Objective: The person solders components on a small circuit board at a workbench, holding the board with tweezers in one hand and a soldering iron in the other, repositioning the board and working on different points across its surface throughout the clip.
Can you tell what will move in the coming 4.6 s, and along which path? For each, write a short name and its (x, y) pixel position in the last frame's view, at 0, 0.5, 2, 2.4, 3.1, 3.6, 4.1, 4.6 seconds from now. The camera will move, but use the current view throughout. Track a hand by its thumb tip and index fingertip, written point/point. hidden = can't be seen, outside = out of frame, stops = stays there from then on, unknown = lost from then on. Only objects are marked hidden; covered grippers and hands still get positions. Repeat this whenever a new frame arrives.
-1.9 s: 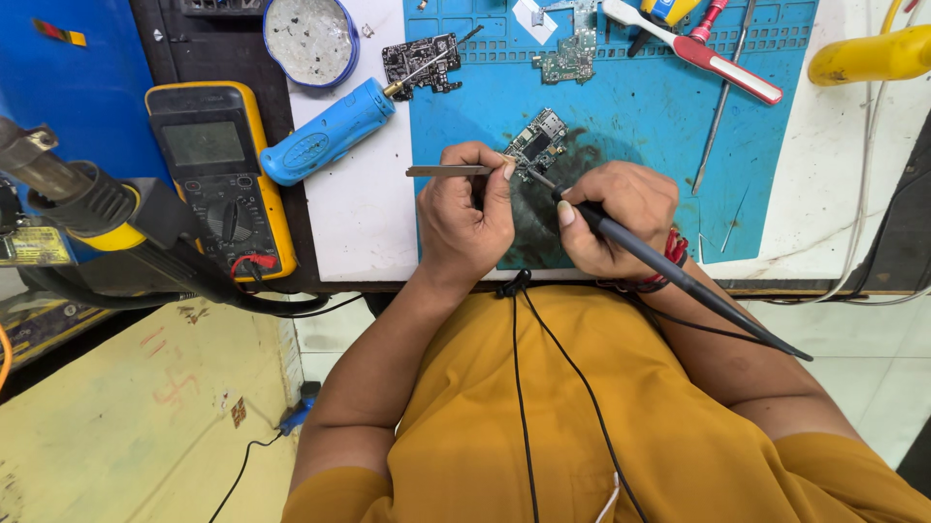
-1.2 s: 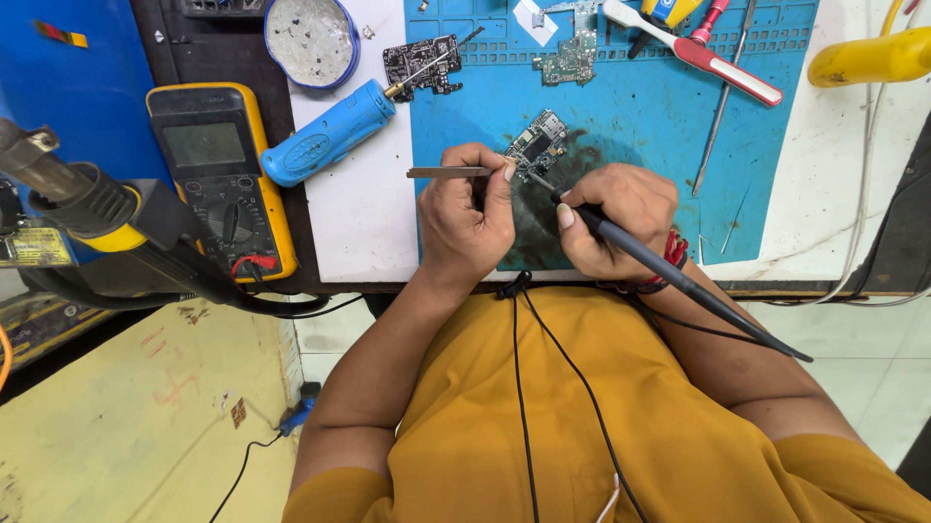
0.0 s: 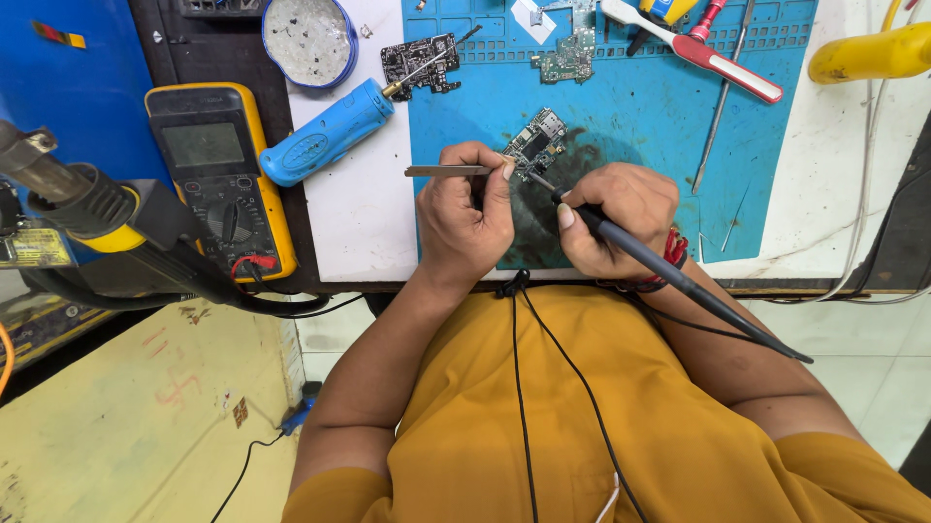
metal tweezers: (455, 171) (456, 172) (456, 171) (455, 171) (456, 171) (455, 168) (437, 163) (407, 168)
dark gray soldering iron: (644, 254) (644, 251) (646, 253) (645, 253) (646, 252) (649, 250) (572, 198) (556, 191)
left hand: (508, 163)/(492, 158) (507, 164)/(492, 157) (507, 165)/(493, 158) (507, 165)/(493, 158) (508, 163)/(492, 158) (506, 161)/(491, 156) (490, 153)/(475, 145) (458, 153)/(438, 145)
right hand: (564, 203)/(579, 199) (564, 202)/(578, 198) (566, 200)/(579, 195) (568, 201)/(580, 197) (568, 200)/(580, 195) (574, 193)/(586, 187) (517, 184)/(562, 114) (520, 182)/(533, 121)

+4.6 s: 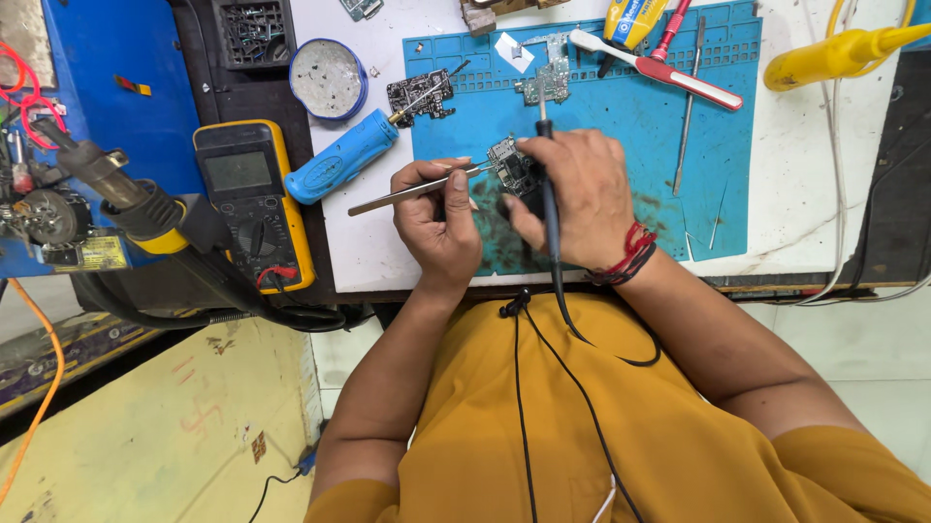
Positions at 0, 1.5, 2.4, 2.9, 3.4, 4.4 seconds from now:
small green circuit board with black chip: (512, 166) (519, 187) stops
metal tweezers: (415, 190) (460, 196) stops
dark gray soldering iron: (550, 203) (633, 234) (577, 215) (633, 236) stops
left hand: (460, 175)/(442, 169) (505, 180)/(492, 179) (497, 178)/(484, 174) (498, 181)/(483, 179) stops
right hand: (517, 198)/(524, 142) (559, 196)/(565, 191) (536, 195)/(552, 147) (553, 193)/(562, 185) stops

